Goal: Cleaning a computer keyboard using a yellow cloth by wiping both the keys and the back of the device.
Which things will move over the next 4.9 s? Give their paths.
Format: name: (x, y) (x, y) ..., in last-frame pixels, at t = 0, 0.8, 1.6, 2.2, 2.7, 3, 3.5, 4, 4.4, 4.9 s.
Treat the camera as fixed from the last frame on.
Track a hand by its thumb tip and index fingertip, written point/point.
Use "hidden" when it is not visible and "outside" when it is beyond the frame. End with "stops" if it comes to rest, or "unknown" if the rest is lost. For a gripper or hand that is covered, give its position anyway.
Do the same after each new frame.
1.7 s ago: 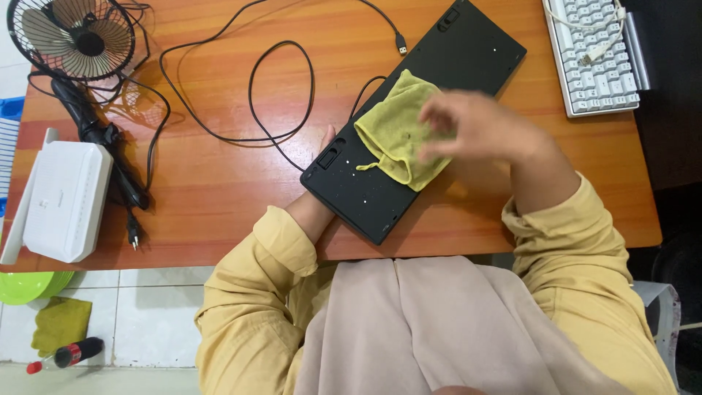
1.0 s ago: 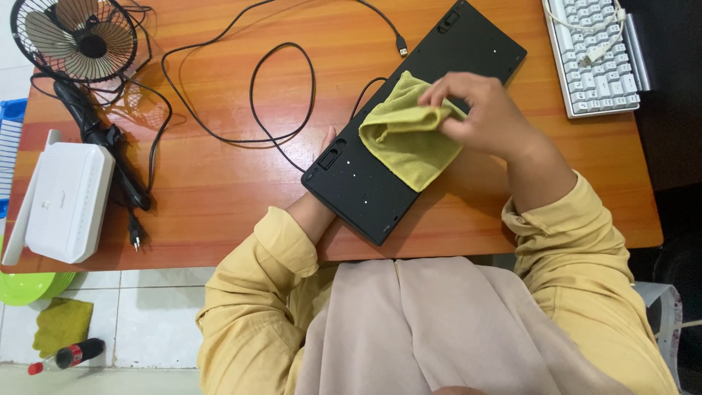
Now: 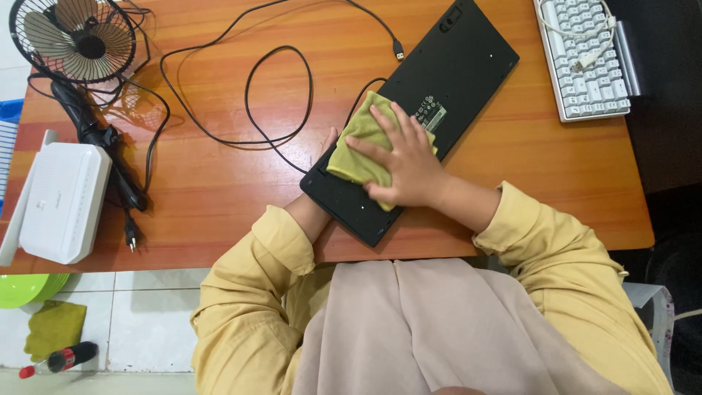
yellow cleaning cloth: (376, 148) (458, 68) (388, 116) (423, 85) (349, 210) (371, 143) (435, 78) (441, 88) stops
left hand: (334, 124)/(375, 120) (333, 123)/(374, 121) (342, 126)/(377, 116) (340, 124)/(376, 119) (342, 127)/(384, 130) (357, 138)/(376, 125) (345, 123)/(384, 118) (346, 127)/(380, 118) stops
right hand: (367, 190)/(347, 142) (446, 84)/(440, 47) (390, 139)/(368, 99) (413, 109)/(401, 70) (359, 242)/(324, 232) (376, 169)/(347, 141) (412, 98)/(427, 57) (356, 189)/(349, 160) (349, 203)/(348, 162) (336, 200)/(353, 164)

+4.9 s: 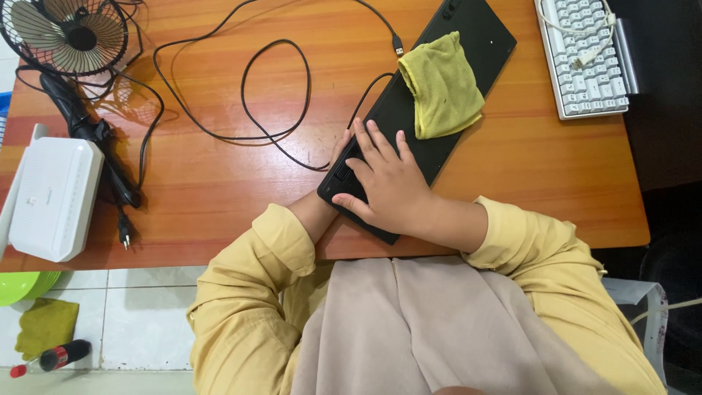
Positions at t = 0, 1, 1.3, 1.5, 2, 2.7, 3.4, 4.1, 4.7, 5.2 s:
yellow cleaning cloth: (442, 86) (442, 86) (442, 86) (442, 86) (442, 86) (442, 86) (442, 86) (411, 122) (391, 159) (394, 158)
left hand: (347, 129)/(373, 121) (349, 127)/(383, 122) (349, 128)/(384, 127) (347, 127)/(384, 131) (345, 128)/(378, 150) (348, 130)/(386, 131) (350, 128)/(389, 142) (347, 127)/(389, 124) (350, 131)/(391, 132) (349, 133)/(390, 131)
right hand: (335, 201)/(353, 164) (362, 179)/(354, 167) (361, 183)/(354, 172) (359, 201)/(345, 184) (363, 193)/(357, 155) (367, 198)/(355, 163) (373, 162)/(371, 135) (400, 154)/(405, 111) (364, 192)/(350, 168) (350, 193)/(356, 156)

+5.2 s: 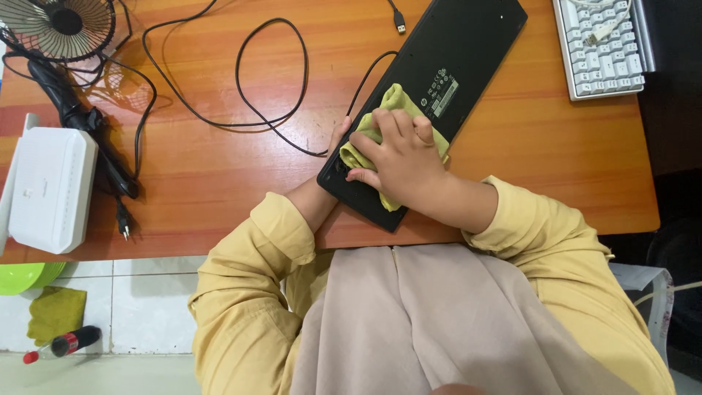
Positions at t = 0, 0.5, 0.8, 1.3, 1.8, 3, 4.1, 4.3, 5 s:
black wired keyboard: (423, 97) (421, 98) (423, 95) (424, 95) (422, 92) (419, 91) (411, 79) (414, 74) (418, 70)
yellow cleaning cloth: (394, 140) (392, 142) (394, 135) (396, 134) (459, 72) (381, 190) (382, 130) (387, 115) (470, 55)
left hand: (346, 114)/(390, 111) (347, 112)/(386, 116) (345, 109)/(385, 108) (347, 108)/(386, 110) (344, 107)/(379, 105) (342, 103)/(381, 106) (344, 102)/(379, 94) (348, 99)/(385, 91) (347, 100)/(387, 94)
right hand: (347, 177)/(353, 138) (355, 176)/(349, 158) (355, 165)/(352, 137) (366, 162)/(350, 151) (443, 49)/(443, 46) (374, 218)/(344, 208) (353, 155)/(346, 112) (359, 143)/(348, 100) (398, 112)/(416, 51)

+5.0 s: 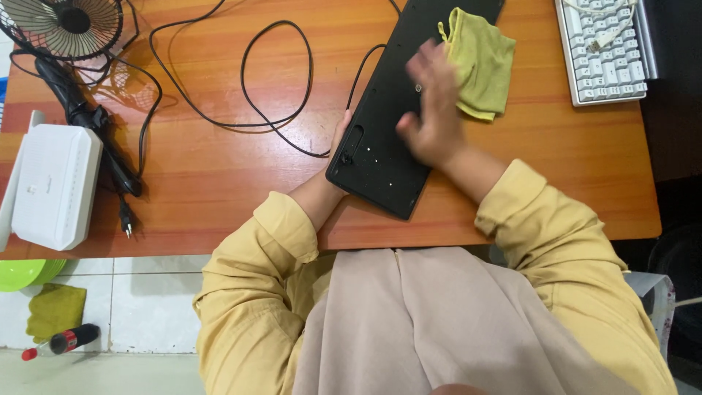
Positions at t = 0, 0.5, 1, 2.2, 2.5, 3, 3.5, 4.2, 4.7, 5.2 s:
yellow cleaning cloth: (477, 64) (477, 64) (477, 64) (477, 64) (477, 64) (477, 64) (477, 64) (477, 64) (474, 47) (400, 102)
right hand: (401, 121)/(419, 60) (362, 197)/(349, 153) (362, 195)/(349, 156) (362, 181)/(357, 140) (363, 193)/(354, 154) (356, 177)/(359, 130) (358, 172)/(348, 147) (393, 132)/(394, 91) (460, 44)/(472, 13) (375, 151)/(362, 109)

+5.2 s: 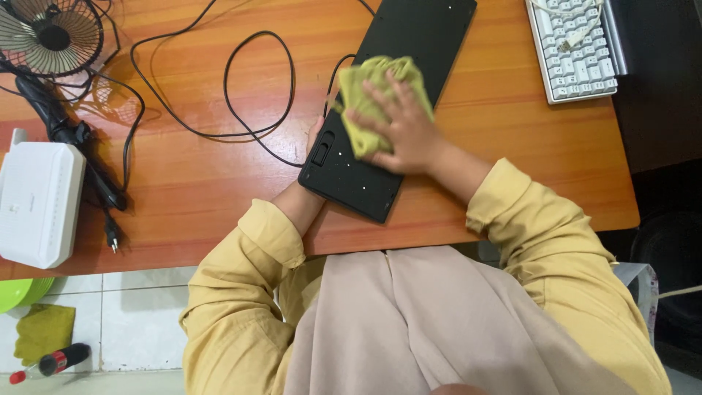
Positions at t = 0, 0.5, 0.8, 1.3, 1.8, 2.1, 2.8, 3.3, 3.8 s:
black wired keyboard: (392, 90) (397, 85) (397, 85) (399, 86) (399, 85) (396, 84) (401, 78) (403, 82) (397, 91)
yellow cleaning cloth: (382, 105) (344, 180) (370, 119) (429, 58) (429, 57) (420, 66) (349, 161) (416, 67) (405, 79)
left hand: (324, 109)/(365, 99) (315, 129)/(350, 112) (329, 112)/(363, 97) (333, 110)/(368, 100) (332, 110)/(367, 99) (331, 108)/(368, 96) (328, 117)/(369, 117) (332, 104)/(376, 99) (351, 143)/(362, 139)
right hand: (360, 154)/(345, 114) (347, 230)/(318, 215) (358, 166)/(344, 128) (406, 83)/(412, 47) (404, 83)/(412, 46) (394, 103)/(397, 58) (350, 214)/(325, 180) (395, 95)/(399, 54) (387, 107)/(388, 71)

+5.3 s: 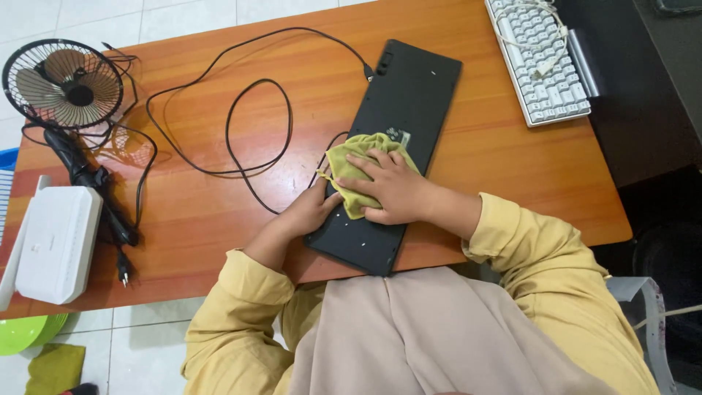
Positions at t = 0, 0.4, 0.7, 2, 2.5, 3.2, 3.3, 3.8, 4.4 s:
black wired keyboard: (387, 155) (387, 165) (362, 155) (359, 157) (353, 158) (357, 158) stops
yellow cleaning cloth: (367, 172) (375, 164) (439, 86) (393, 107) (421, 91) (374, 143) (395, 131) (402, 129) (402, 130)
left hand: (343, 192)/(335, 166) (327, 192)/(324, 174) (296, 171)/(291, 159) (292, 149)/(284, 160) (292, 147)/(281, 160) (295, 149)/(283, 161) stops
right hand: (368, 210)/(338, 182) (363, 214)/(346, 167) (418, 121)/(425, 79) (378, 144)/(371, 104) (402, 116)/(398, 84) (364, 179)/(350, 147) (379, 166)/(368, 134) (386, 163)/(377, 129) (386, 163)/(377, 129)

